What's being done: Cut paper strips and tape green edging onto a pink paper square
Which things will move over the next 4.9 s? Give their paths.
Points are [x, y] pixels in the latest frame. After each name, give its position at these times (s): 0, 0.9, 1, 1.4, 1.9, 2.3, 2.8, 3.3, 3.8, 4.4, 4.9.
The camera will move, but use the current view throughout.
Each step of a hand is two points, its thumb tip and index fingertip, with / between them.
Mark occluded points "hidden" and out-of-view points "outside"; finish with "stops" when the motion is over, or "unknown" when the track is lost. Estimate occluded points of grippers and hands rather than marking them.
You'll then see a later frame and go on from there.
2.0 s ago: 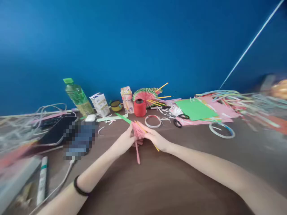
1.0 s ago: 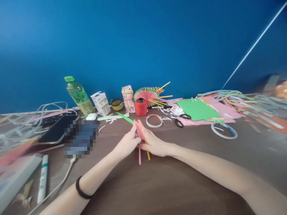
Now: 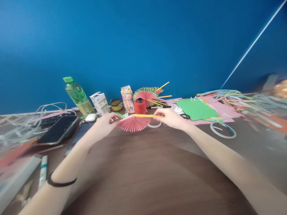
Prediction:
pink pleated paper fan with green edging: [135, 122] [136, 107] [136, 106] [136, 106] [135, 110] [134, 110] [132, 110] [134, 106] [134, 107] [132, 107] [131, 108]
left hand: [121, 121]/[121, 120] [119, 117]/[118, 118] [121, 117]/[118, 117] [125, 120]/[122, 120] [135, 127]/[136, 122] [138, 127]/[137, 123] [138, 126]/[137, 123] [135, 123]/[135, 124] [134, 124]/[133, 127] [131, 122]/[133, 130] [133, 124]/[132, 126]
right hand: [154, 118]/[155, 119] [156, 112]/[155, 116] [156, 113]/[155, 117] [154, 117]/[153, 122] [148, 122]/[150, 125] [142, 129]/[144, 130] [141, 131]/[138, 130] [139, 137]/[131, 128] [137, 143]/[128, 128] [136, 147]/[129, 127] [142, 133]/[142, 129]

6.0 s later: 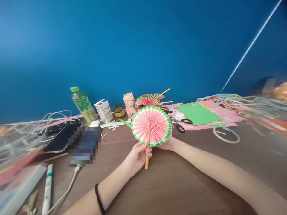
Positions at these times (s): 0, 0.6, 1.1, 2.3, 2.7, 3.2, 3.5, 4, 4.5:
pink pleated paper fan with green edging: [151, 126] [151, 127] [151, 126] [150, 128] [151, 128] [151, 128] [150, 128] [149, 126] [131, 117]
left hand: [149, 142]/[148, 145] [153, 145]/[152, 146] [151, 145]/[151, 145] [153, 148]/[152, 148] [152, 147]/[153, 148] [152, 148]/[151, 148] [153, 148]/[153, 147] [151, 144]/[147, 147] [142, 134]/[142, 135]

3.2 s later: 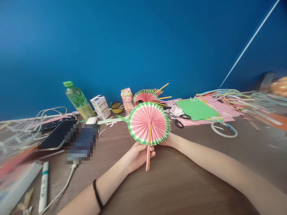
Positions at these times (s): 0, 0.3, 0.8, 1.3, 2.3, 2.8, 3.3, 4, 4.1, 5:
pink pleated paper fan with green edging: [149, 124] [148, 124] [147, 122] [128, 113] [137, 112] [135, 112] [133, 115] [151, 86] [151, 85] [145, 90]
left hand: [151, 145]/[149, 145] [151, 144]/[152, 143] [149, 141]/[146, 143] [140, 130]/[140, 131] [141, 132]/[144, 134] [141, 134]/[145, 134] [142, 135]/[147, 133] [139, 134]/[140, 127] stops
right hand: [146, 128]/[149, 132] [146, 126]/[147, 130] [146, 127]/[146, 130] [144, 138]/[145, 143] [141, 148]/[143, 153] [140, 148]/[142, 153] [139, 145]/[140, 147] [160, 102]/[160, 104] [159, 101]/[159, 104] [156, 103]/[155, 104]

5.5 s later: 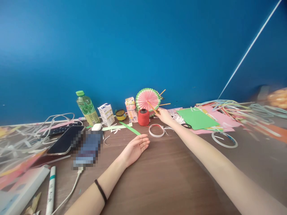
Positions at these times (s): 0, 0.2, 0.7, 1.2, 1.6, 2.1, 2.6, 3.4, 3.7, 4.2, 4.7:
pink pleated paper fan with green edging: [148, 100] [148, 100] [143, 100] [142, 101] [138, 103] [137, 104] [136, 104] stops
right hand: [155, 114]/[156, 113] [153, 115]/[153, 114] [150, 115]/[150, 116] [152, 115]/[150, 117] [152, 116]/[149, 116] [151, 116]/[149, 118] [150, 115]/[149, 118] [149, 117]/[149, 118] [152, 116]/[150, 117] [161, 122]/[160, 122] [163, 125]/[164, 125]

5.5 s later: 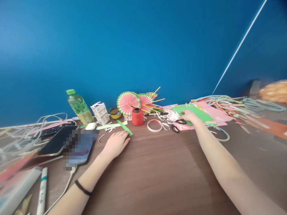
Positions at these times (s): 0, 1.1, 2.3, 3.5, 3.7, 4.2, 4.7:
large pink paper sheet: [202, 119] [202, 119] [190, 119] [196, 105] [187, 108] [160, 182] [154, 181]
black-handled scissors: [176, 124] [176, 124] [174, 122] [167, 114] stops
left hand: [130, 139]/[131, 136] [125, 137]/[129, 131] [179, 136]/[176, 127] [159, 140]/[162, 137] [150, 137]/[154, 134] [140, 160]/[148, 150] [135, 188]/[142, 171]
right hand: [179, 118]/[180, 113] [181, 129]/[176, 130] [187, 113]/[190, 117] [205, 73]/[204, 78] [202, 85]/[198, 89] outside [156, 134]/[152, 128]

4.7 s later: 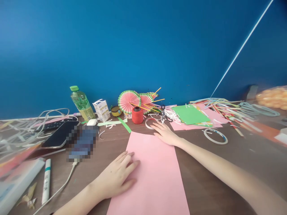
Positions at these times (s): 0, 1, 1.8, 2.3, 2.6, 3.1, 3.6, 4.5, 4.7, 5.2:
large pink paper sheet: [150, 173] [149, 167] [149, 165] [149, 163] [149, 163] [149, 163] [148, 160] [145, 147] [145, 146] [145, 143]
thin white tape roll with red core: [152, 123] [157, 117] stops
left hand: [133, 178]/[139, 164] [130, 138]/[132, 132] [132, 133]/[132, 126] [125, 127]/[124, 122] [128, 126]/[124, 121] [128, 127]/[128, 122] [143, 200]/[148, 188] [131, 137]/[127, 142] [127, 134]/[126, 138] [126, 134]/[125, 136]
right hand: [155, 132]/[151, 126] [151, 152]/[144, 146] [150, 155]/[143, 145] [150, 155]/[143, 145] [150, 155]/[143, 145] [150, 154]/[144, 143] [155, 177]/[155, 169] [156, 136]/[161, 138] [154, 134]/[157, 135] [153, 131]/[156, 131]

